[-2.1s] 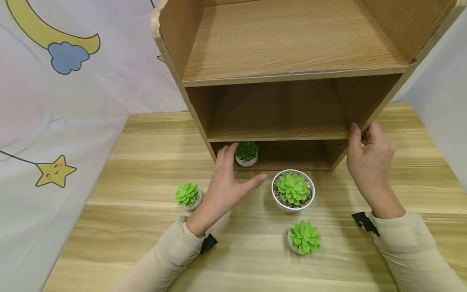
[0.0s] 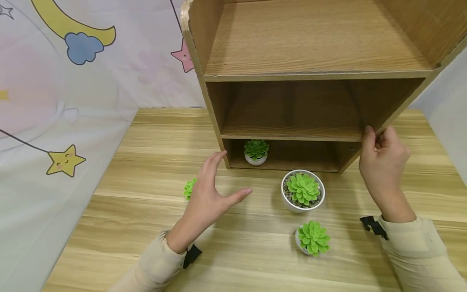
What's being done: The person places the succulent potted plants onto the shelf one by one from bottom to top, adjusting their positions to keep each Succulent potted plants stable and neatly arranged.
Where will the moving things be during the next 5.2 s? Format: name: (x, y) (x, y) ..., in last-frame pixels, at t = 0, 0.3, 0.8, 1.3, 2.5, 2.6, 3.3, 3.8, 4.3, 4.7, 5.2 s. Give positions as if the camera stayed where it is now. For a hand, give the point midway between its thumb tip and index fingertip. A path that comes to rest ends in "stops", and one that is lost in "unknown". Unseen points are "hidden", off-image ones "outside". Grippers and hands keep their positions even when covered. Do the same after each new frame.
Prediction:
left hand: (234, 169) (231, 171) (220, 170) (214, 170) (198, 171) (197, 172) (193, 175) (191, 177) (188, 180) (191, 181) (191, 185)

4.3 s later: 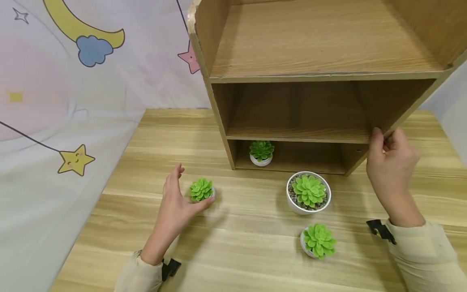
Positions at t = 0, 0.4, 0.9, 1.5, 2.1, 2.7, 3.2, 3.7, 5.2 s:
left hand: (194, 180) (196, 182) (197, 185) (198, 189) (198, 192) stops

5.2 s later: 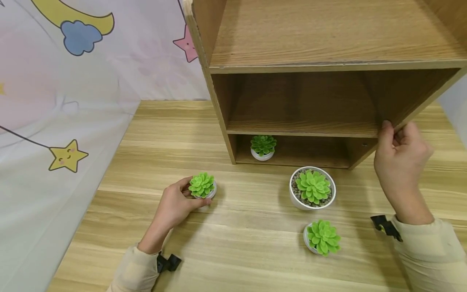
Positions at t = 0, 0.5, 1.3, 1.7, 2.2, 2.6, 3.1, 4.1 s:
small green succulent in white pot: (203, 187) (206, 187) (218, 183) (226, 181) (239, 177) (249, 172) (256, 169) (271, 161)
left hand: (201, 188) (204, 188) (214, 183) (223, 183) (236, 180) (245, 174) (252, 172) (266, 164)

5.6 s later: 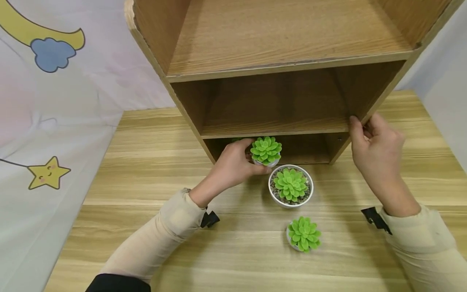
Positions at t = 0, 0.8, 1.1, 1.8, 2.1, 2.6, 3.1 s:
small green succulent in white pot: (266, 152) (277, 149) (279, 149) (282, 146) (284, 145) (290, 144) (293, 144)
left hand: (260, 157) (271, 156) (275, 149) (278, 145) (279, 142) (283, 140) (284, 140)

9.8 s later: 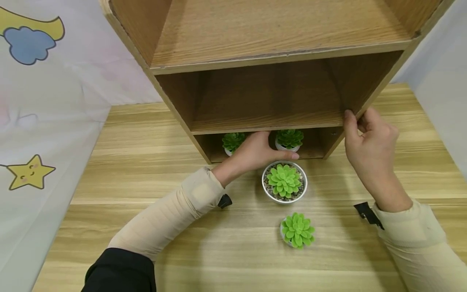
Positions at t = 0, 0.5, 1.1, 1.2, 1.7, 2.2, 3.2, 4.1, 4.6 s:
left hand: (288, 136) (285, 138) (282, 140) (280, 141) (278, 144) (274, 148) (268, 152) (265, 160) (265, 167)

